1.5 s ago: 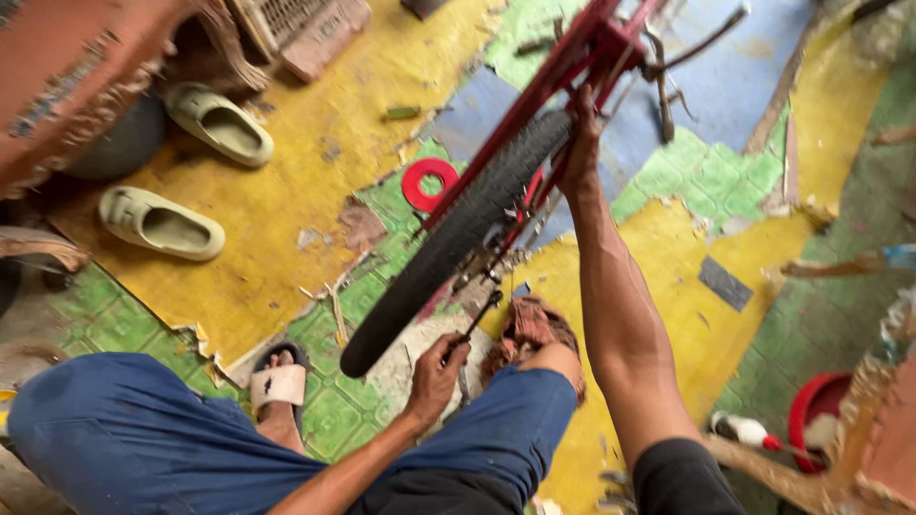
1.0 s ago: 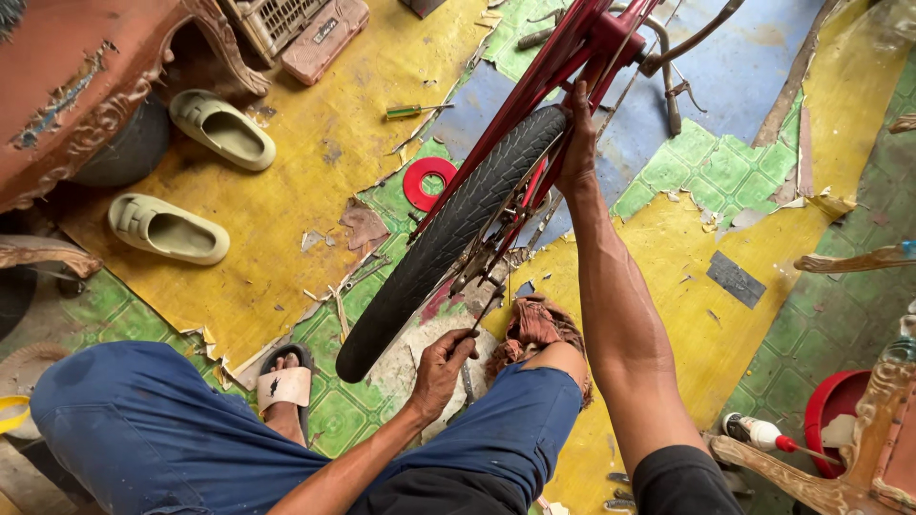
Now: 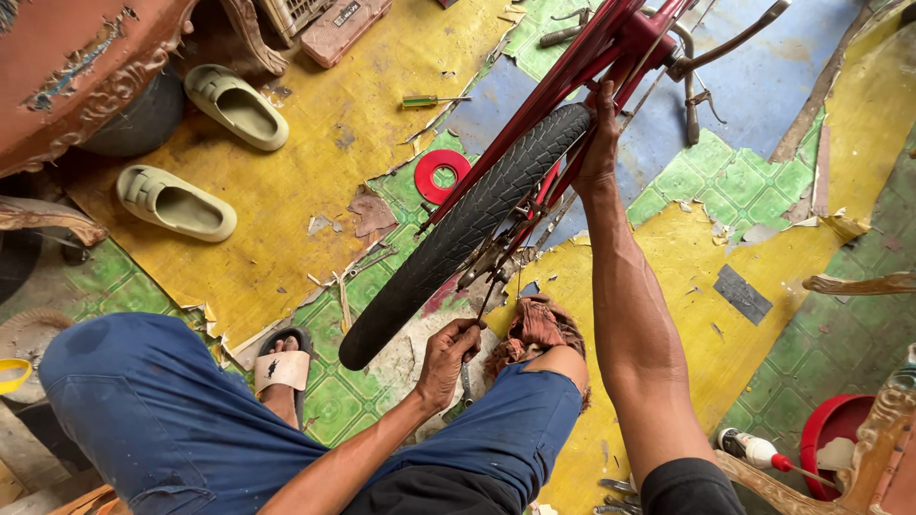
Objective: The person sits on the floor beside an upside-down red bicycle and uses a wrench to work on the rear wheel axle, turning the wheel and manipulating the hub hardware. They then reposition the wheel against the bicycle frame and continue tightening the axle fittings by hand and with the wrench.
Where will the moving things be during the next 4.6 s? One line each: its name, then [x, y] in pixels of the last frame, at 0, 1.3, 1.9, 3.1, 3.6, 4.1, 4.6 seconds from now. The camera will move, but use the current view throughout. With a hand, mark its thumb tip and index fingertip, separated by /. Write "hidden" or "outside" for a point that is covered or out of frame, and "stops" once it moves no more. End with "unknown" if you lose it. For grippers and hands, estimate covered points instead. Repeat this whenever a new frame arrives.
metal combination wrench: [484, 305] [481, 301] [484, 302] [502, 321] [489, 318] [489, 311] [489, 297]
left hand: [476, 328]/[484, 329] [472, 318]/[477, 319] [490, 306]/[489, 327] [490, 349]/[501, 347] [494, 341]/[494, 338] [493, 328]/[498, 315] [493, 314]/[503, 304]

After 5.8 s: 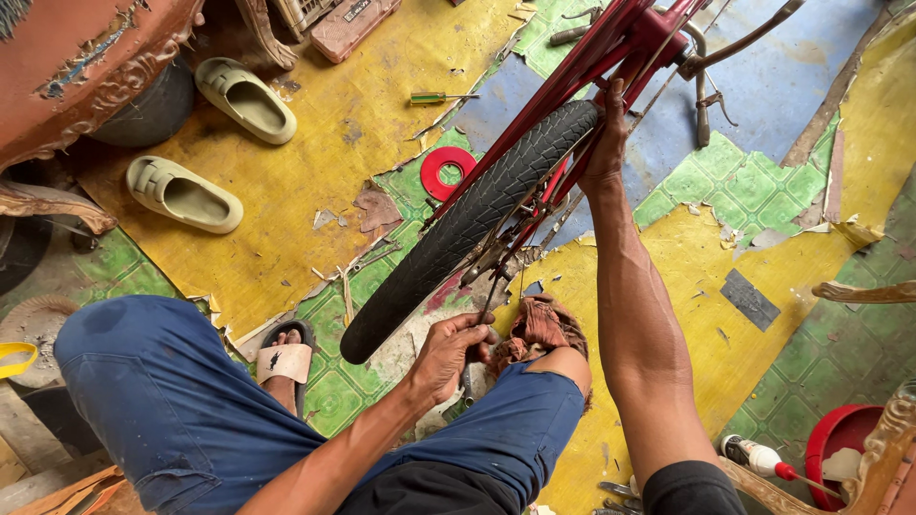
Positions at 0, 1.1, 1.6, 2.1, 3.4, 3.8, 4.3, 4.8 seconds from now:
left hand: [484, 325]/[493, 322] [485, 325]/[479, 338] [483, 311]/[480, 318] [480, 315]/[476, 331] [482, 323]/[493, 309] [479, 312]/[493, 300] [479, 321]/[492, 310] [473, 324]/[482, 313]

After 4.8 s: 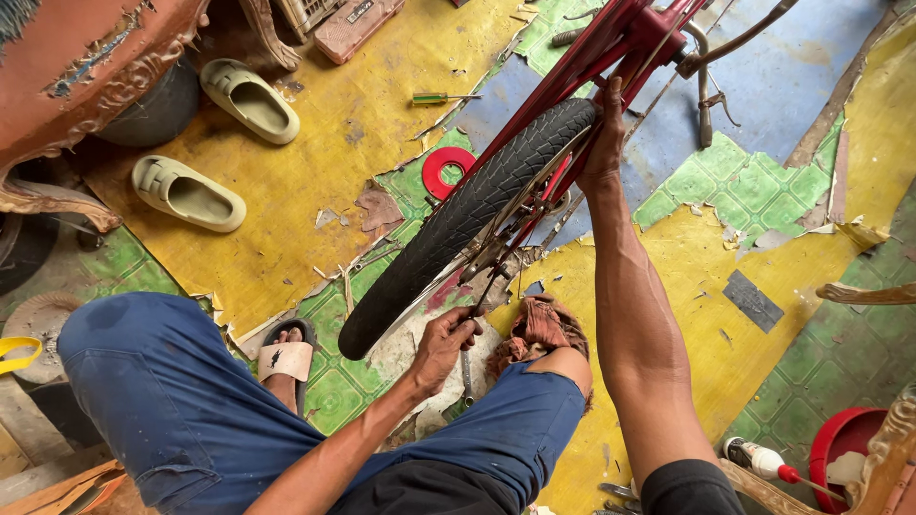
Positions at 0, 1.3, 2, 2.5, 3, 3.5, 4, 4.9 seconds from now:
metal combination wrench: [481, 300] [480, 303] [529, 352] [490, 307] [486, 298] [478, 298] [490, 304] [478, 298]
left hand: [474, 323]/[483, 313] [472, 327]/[480, 318] [521, 356]/[526, 349] [484, 325]/[486, 326] [485, 316]/[487, 315] [477, 313]/[474, 315] [486, 331]/[489, 318] [477, 315]/[484, 312]

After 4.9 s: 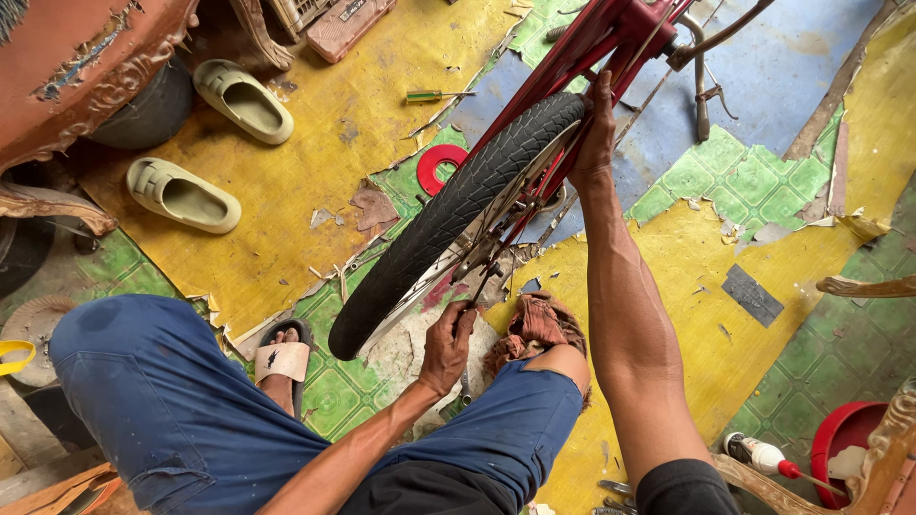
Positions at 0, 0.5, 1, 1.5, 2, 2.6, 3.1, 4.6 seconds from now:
metal combination wrench: [475, 296] [478, 296] [478, 294] [478, 296] [477, 300] [484, 303] [487, 303] [495, 303]
left hand: [474, 313]/[481, 310] [475, 311]/[480, 311] [475, 308]/[478, 308] [473, 313]/[478, 315] [474, 318]/[481, 315] [488, 308]/[494, 307] [492, 331]/[493, 310] [505, 305]/[506, 302]

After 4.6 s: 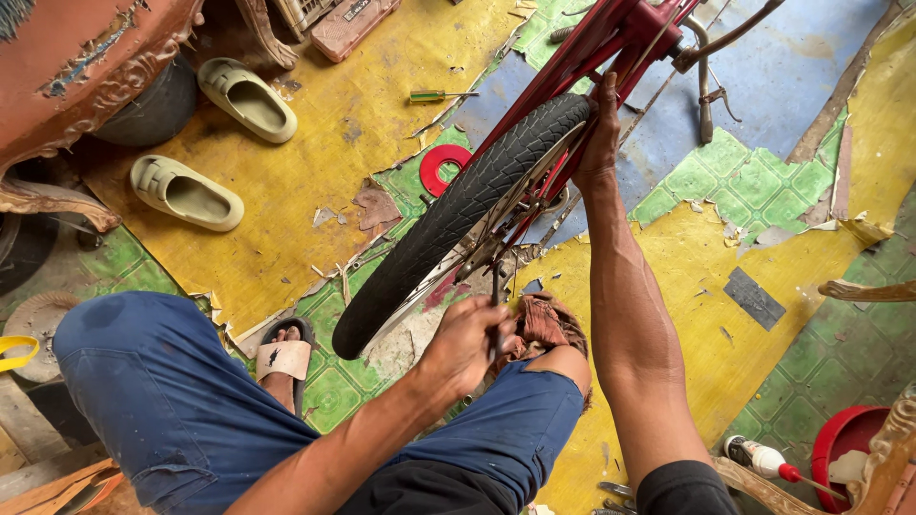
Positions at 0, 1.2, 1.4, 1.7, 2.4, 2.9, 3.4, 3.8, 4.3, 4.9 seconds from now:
metal combination wrench: [497, 303] [477, 295] [476, 296] [477, 296] [476, 299] [476, 296] [477, 288] [476, 292] stops
left hand: [506, 305]/[507, 302] [469, 316]/[469, 300] [471, 316]/[472, 302] [472, 316]/[471, 304] [473, 319]/[472, 310] [472, 317]/[470, 306] [471, 301]/[474, 288] [473, 309]/[479, 307] [473, 313]/[475, 308] [483, 325]/[486, 322]

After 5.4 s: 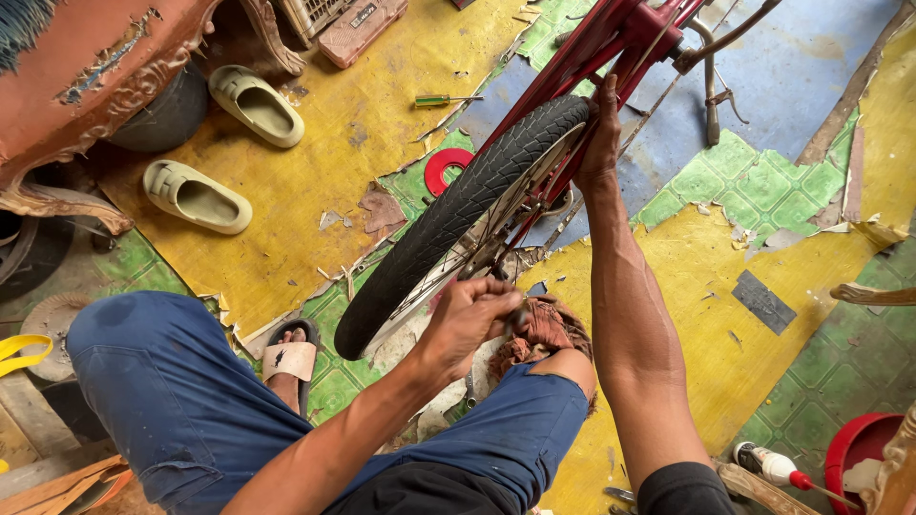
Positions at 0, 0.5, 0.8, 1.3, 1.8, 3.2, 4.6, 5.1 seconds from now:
metal combination wrench: [505, 296] [499, 308] [476, 324] [490, 316] [485, 293] [474, 304] [482, 312] [482, 293]
left hand: [516, 295]/[518, 295] [503, 323]/[493, 304] [480, 344]/[471, 334] [475, 338]/[480, 327] [477, 314]/[481, 306] [478, 321]/[470, 309] [470, 343]/[477, 325] [472, 311]/[479, 305]
right hand: [611, 81]/[571, 105] [611, 81]/[573, 108] [611, 83]/[571, 105] [613, 79]/[595, 101] [615, 75]/[593, 97] [609, 81]/[580, 102] [615, 79]/[591, 97] [616, 77]/[591, 93]

